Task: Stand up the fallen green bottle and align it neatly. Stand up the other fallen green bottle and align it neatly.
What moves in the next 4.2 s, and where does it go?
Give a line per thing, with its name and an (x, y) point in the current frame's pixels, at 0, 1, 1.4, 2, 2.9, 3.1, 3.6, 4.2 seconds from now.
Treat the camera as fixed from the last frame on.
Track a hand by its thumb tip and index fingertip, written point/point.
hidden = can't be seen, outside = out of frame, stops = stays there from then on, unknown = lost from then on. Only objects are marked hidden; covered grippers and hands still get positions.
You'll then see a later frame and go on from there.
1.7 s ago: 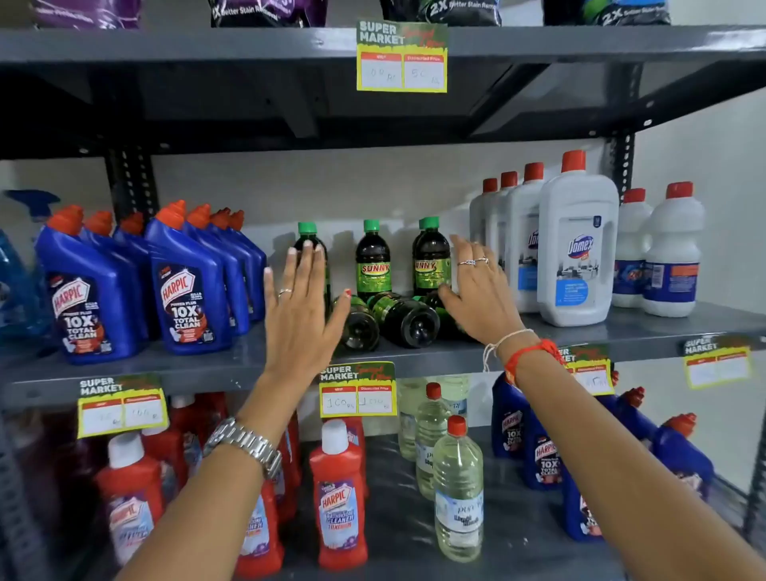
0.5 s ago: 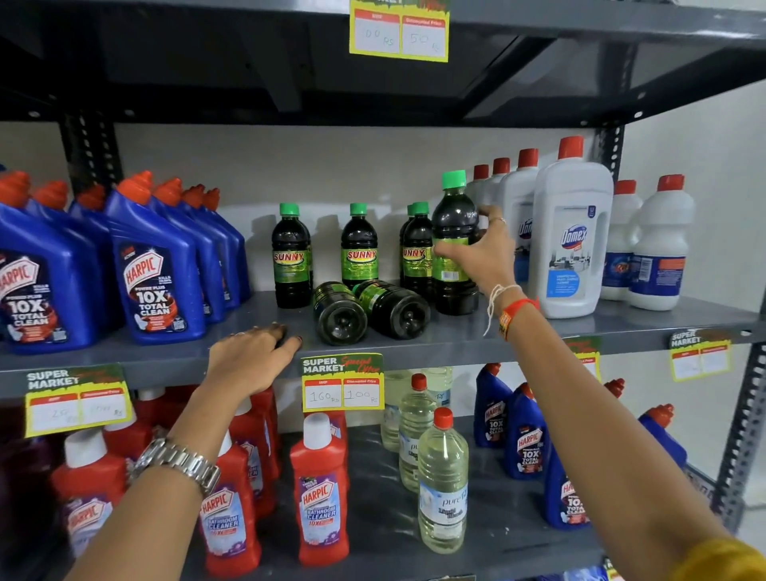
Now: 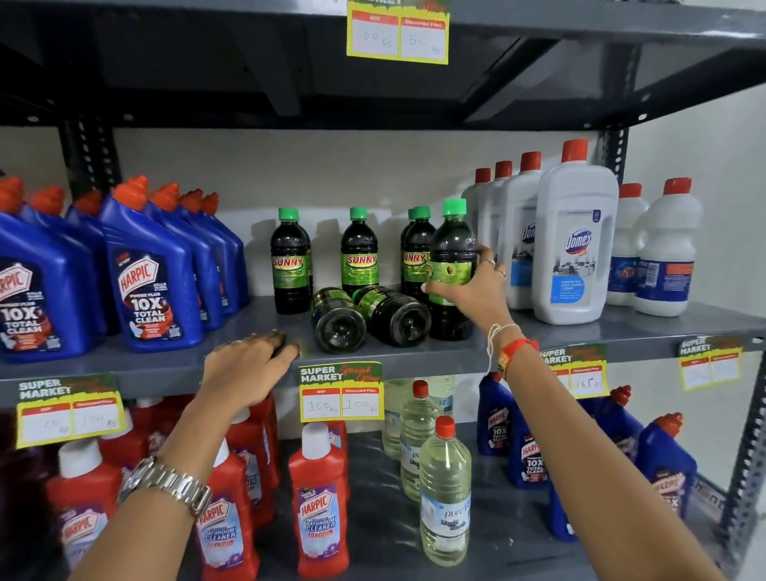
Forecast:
dark Sunny bottle with green cap: (393, 315) (393, 315) (393, 315) (392, 317) (392, 273) (390, 273) (390, 273) (382, 272)
right hand: (425, 286)/(470, 249) (434, 294)/(469, 274) (433, 260)/(475, 224) (359, 314)/(372, 310) (368, 281)/(410, 242) (366, 282)/(412, 240) (369, 282)/(413, 232) (367, 299)/(405, 263)

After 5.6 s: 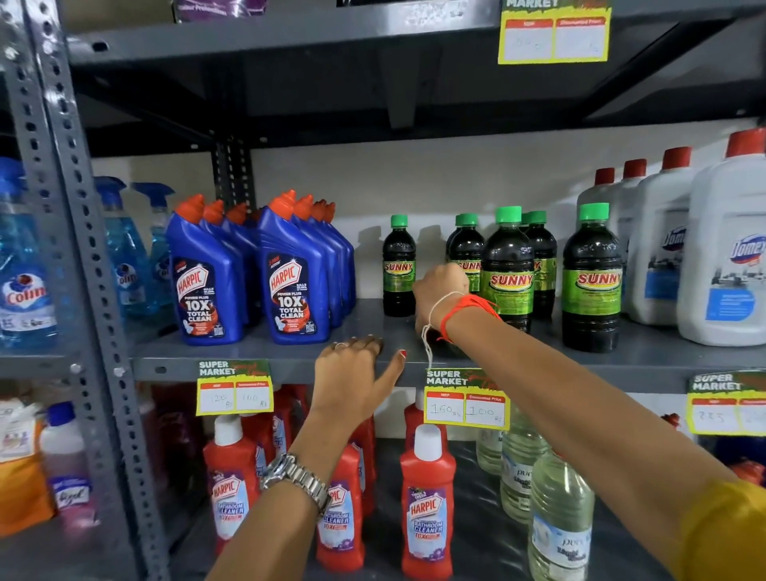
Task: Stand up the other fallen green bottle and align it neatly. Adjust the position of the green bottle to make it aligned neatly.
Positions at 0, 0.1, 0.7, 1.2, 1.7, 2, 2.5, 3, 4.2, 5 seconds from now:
dark Sunny bottle with green cap: (592, 281) (592, 281) (592, 281) (592, 281) (592, 281) (592, 281) (592, 281) (592, 281) (595, 279) (569, 276)
dark Sunny bottle with green cap: (507, 279) (507, 279) (507, 279) (507, 279) (507, 279) (507, 279) (507, 279) (505, 280) (486, 279) (486, 279)
dark Sunny bottle with green cap: (440, 323) (437, 324) (411, 282) stops
left hand: (402, 353)/(380, 349) (402, 352)/(379, 349) (402, 353)/(381, 343) (401, 354)/(380, 345) (401, 354)/(379, 346) (402, 353)/(382, 344) (405, 348)/(379, 334) (434, 330)/(402, 309) (417, 344)/(367, 320) (417, 352)/(371, 344)
right hand: (427, 308)/(435, 303) (426, 317)/(436, 305) (392, 289)/(424, 243) (396, 307)/(457, 265) (384, 312)/(427, 286) (404, 310)/(426, 292) (498, 302)/(524, 279) (487, 336)/(523, 306) (571, 313)/(625, 292) (550, 331)/(589, 300)

